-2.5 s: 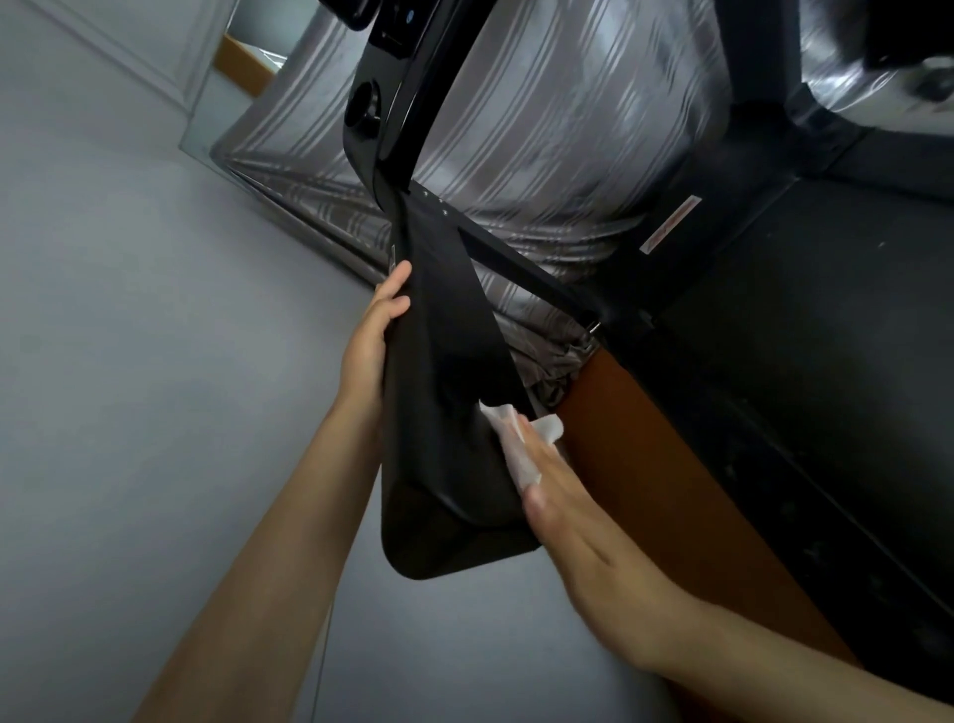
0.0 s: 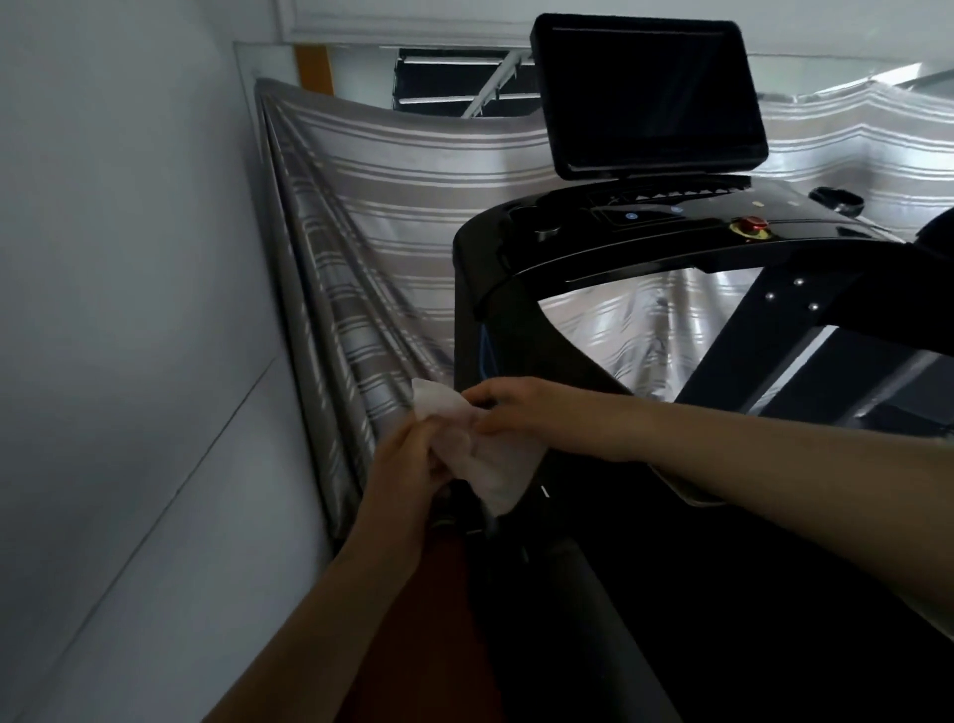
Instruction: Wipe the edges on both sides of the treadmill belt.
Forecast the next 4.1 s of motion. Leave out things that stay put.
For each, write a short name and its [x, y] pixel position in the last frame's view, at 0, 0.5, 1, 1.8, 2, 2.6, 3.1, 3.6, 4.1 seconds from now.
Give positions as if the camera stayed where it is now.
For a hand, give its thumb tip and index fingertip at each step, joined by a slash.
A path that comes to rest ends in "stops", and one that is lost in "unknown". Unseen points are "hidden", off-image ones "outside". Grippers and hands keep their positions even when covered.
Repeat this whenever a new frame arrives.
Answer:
white wet wipe: [477, 444] [373, 476] [347, 522] [395, 528] [402, 531] [428, 586] [453, 602] [478, 617] [513, 616]
left hand: [439, 427]/[461, 426] [334, 451]/[352, 453] [329, 502]/[338, 490] [378, 512]/[384, 507] [388, 519]/[394, 514] [409, 563]/[413, 568] [431, 585]/[433, 583] [475, 600]/[470, 601] [491, 608]/[490, 607]
right hand: [479, 424]/[461, 411] [374, 457]/[377, 456] [354, 512]/[350, 505] [407, 529]/[398, 522] [411, 522]/[408, 525] [443, 571]/[444, 582] [467, 593]/[468, 598] [499, 620]/[498, 619] [542, 611]/[544, 603]

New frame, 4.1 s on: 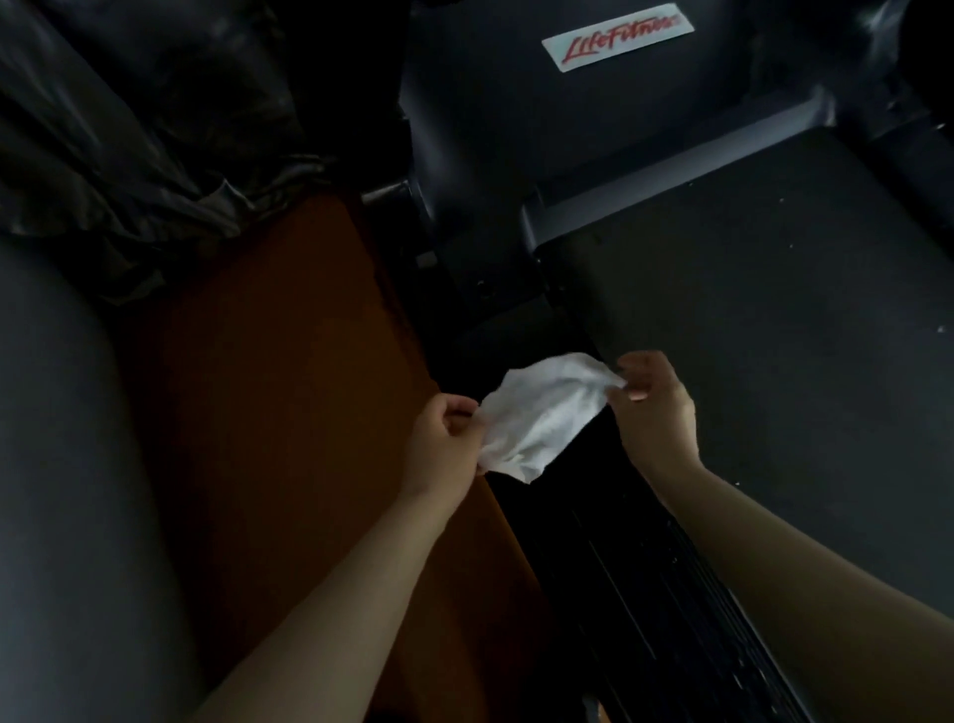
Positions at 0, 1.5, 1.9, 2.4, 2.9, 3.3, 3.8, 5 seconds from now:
white wet wipe: [543, 413] [507, 339] [496, 343] [497, 336] [491, 333] [543, 349] [556, 388] [556, 448]
left hand: [483, 409]/[479, 403] [449, 356]/[443, 324] [433, 365]/[414, 327] [418, 396]/[402, 359] [442, 399]/[419, 351] [485, 398]/[468, 356] stops
right hand: [613, 387]/[617, 368] [450, 354]/[513, 302] [440, 369]/[517, 305] [437, 354]/[525, 298] [443, 343]/[526, 296] [499, 363]/[568, 311] [523, 401]/[593, 355] [504, 481]/[565, 414]

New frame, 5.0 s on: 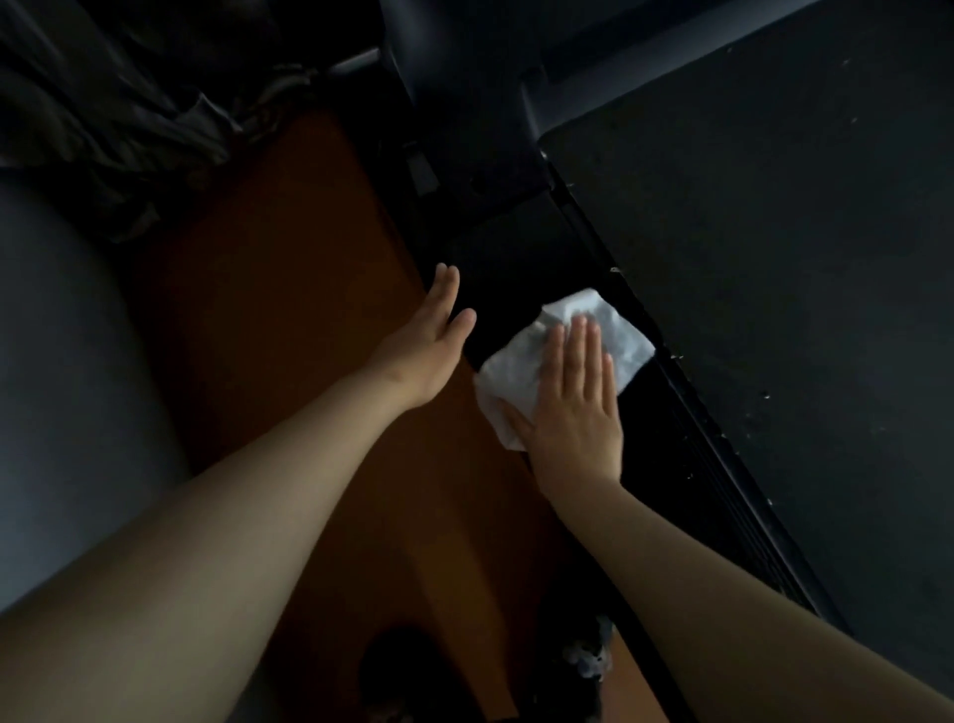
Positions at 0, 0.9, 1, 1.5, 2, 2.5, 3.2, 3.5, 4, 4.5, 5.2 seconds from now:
white wet wipe: [559, 362] [611, 436] [638, 483] [618, 434] [602, 390] [631, 466] [646, 472] [714, 597] [712, 585] [773, 664] [728, 601]
left hand: [472, 303]/[454, 260] [564, 346]/[554, 274] [579, 356]/[569, 284] [587, 360]/[571, 293] [587, 355]/[571, 293] [589, 359]/[573, 294] [629, 436]/[625, 367] [673, 486]/[673, 401] [678, 501]/[667, 422] [685, 520]/[672, 436] [676, 509]/[664, 430]
right hand: [502, 398]/[570, 325] [553, 453]/[640, 399] [576, 502]/[658, 445] [548, 453]/[661, 388] [528, 392]/[642, 337] [545, 499]/[656, 418] [569, 497]/[672, 416] [628, 628]/[728, 530] [634, 606]/[730, 517] [687, 692]/[769, 594] [665, 585]/[723, 533]

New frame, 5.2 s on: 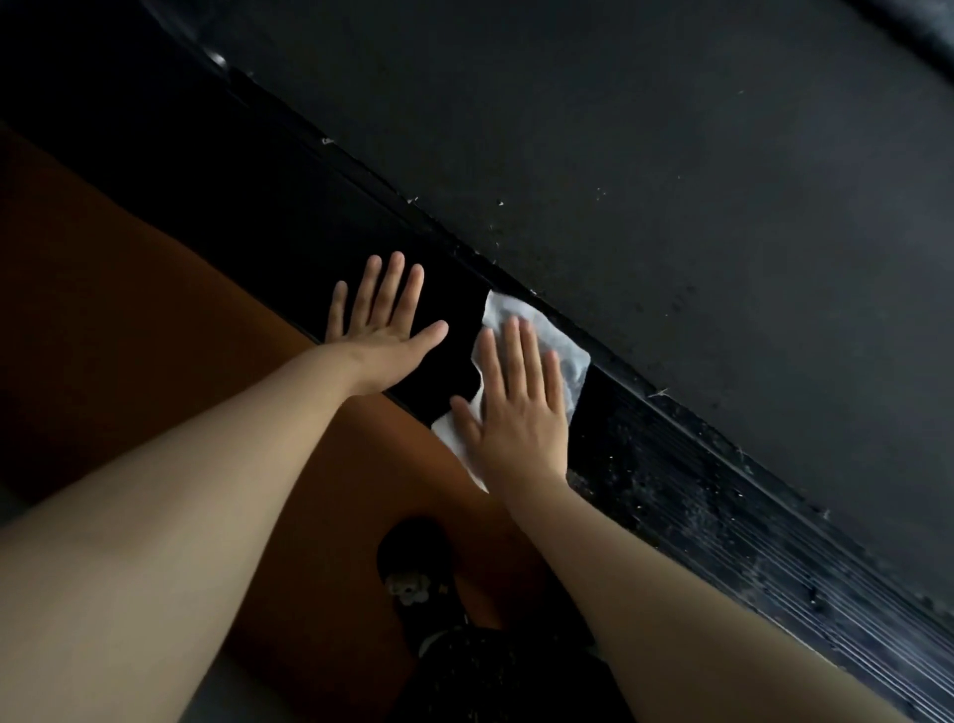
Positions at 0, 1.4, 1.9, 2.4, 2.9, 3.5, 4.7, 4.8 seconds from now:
white wet wipe: [513, 380] [459, 345] [623, 462] [511, 373] [621, 464] [529, 399] [562, 384] [588, 358]
left hand: [445, 325]/[418, 266] [445, 323]/[416, 262] [450, 328]/[418, 263] [453, 328]/[416, 263] [454, 333]/[420, 264] [454, 332]/[418, 261] [623, 302]/[634, 312] [658, 296]/[666, 306]
right hand: [457, 391]/[494, 329] [386, 388]/[444, 294] [537, 496]/[607, 415] [433, 406]/[508, 320] [538, 494]/[614, 417] [450, 414]/[516, 355] [629, 356]/[634, 311] [658, 355]/[662, 310]

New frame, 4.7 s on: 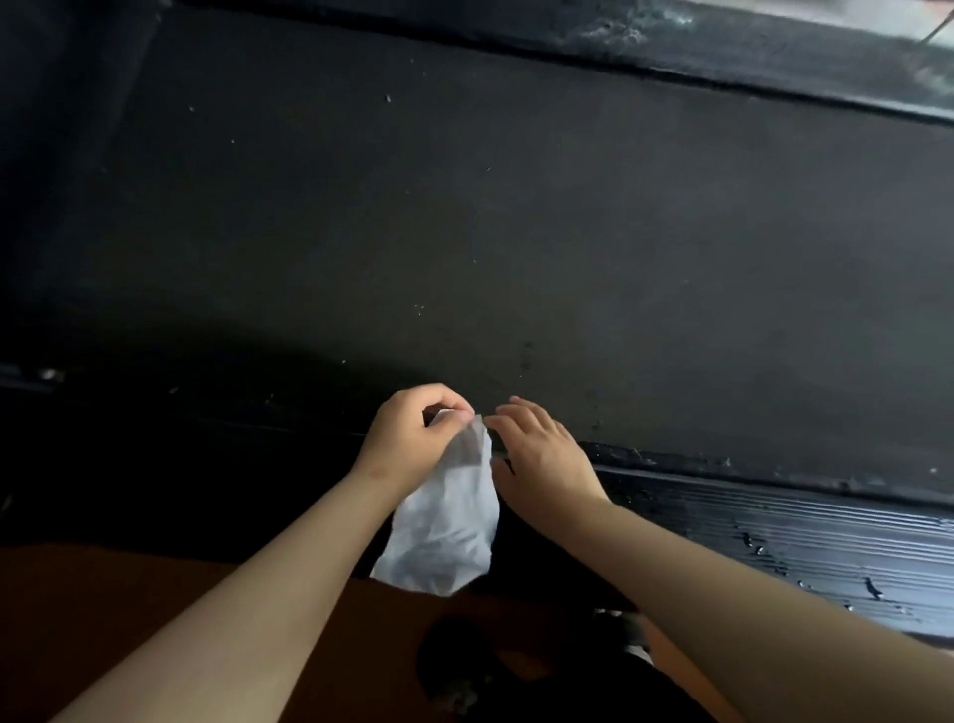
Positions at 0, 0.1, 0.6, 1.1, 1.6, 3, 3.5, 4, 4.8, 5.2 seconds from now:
white wet wipe: [444, 510] [450, 482] [587, 346] [716, 292] [740, 285] [718, 676] [628, 529] [631, 533] [670, 534] [682, 534]
left hand: [462, 412]/[471, 420] [482, 398]/[490, 405] [625, 305]/[635, 313] [772, 250]/[781, 257] [774, 249]/[784, 257] [736, 586]/[736, 611] [600, 457]/[596, 432] [555, 493]/[578, 435] stops
right hand: [493, 445]/[483, 402] [515, 432]/[504, 390] [615, 366]/[614, 330] [724, 298]/[739, 257] [769, 296]/[800, 271] [756, 645]/[771, 605] [648, 517]/[695, 478] [588, 522]/[617, 481] [632, 502]/[665, 469] [646, 519]/[669, 478]

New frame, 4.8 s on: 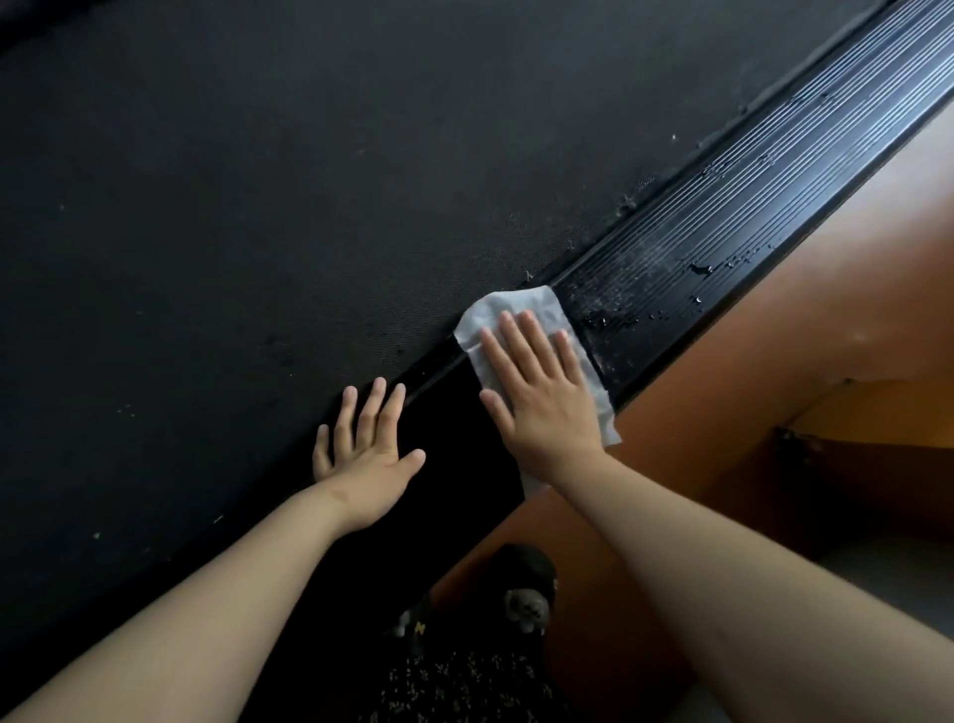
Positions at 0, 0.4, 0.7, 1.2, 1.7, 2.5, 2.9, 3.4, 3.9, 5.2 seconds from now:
white wet wipe: [534, 379] [542, 369] [509, 395] [545, 373] [517, 396] [519, 449] [528, 434] [545, 416] [584, 366] [622, 302]
left hand: [418, 446]/[398, 379] [419, 447]/[400, 378] [418, 445]/[400, 378] [423, 434]/[401, 378] [427, 436]/[401, 378] [424, 433]/[400, 376] [422, 433]/[400, 377] [430, 421]/[401, 369] [526, 314]/[515, 272] [523, 297]/[519, 269]
right hand: [483, 384]/[488, 330] [506, 386]/[496, 334] [455, 402]/[463, 345] [498, 387]/[504, 334] [528, 472]/[493, 391] [483, 451]/[557, 424] [529, 416]/[596, 426] [535, 391]/[619, 414] [604, 337]/[677, 351] [585, 272]/[665, 261]

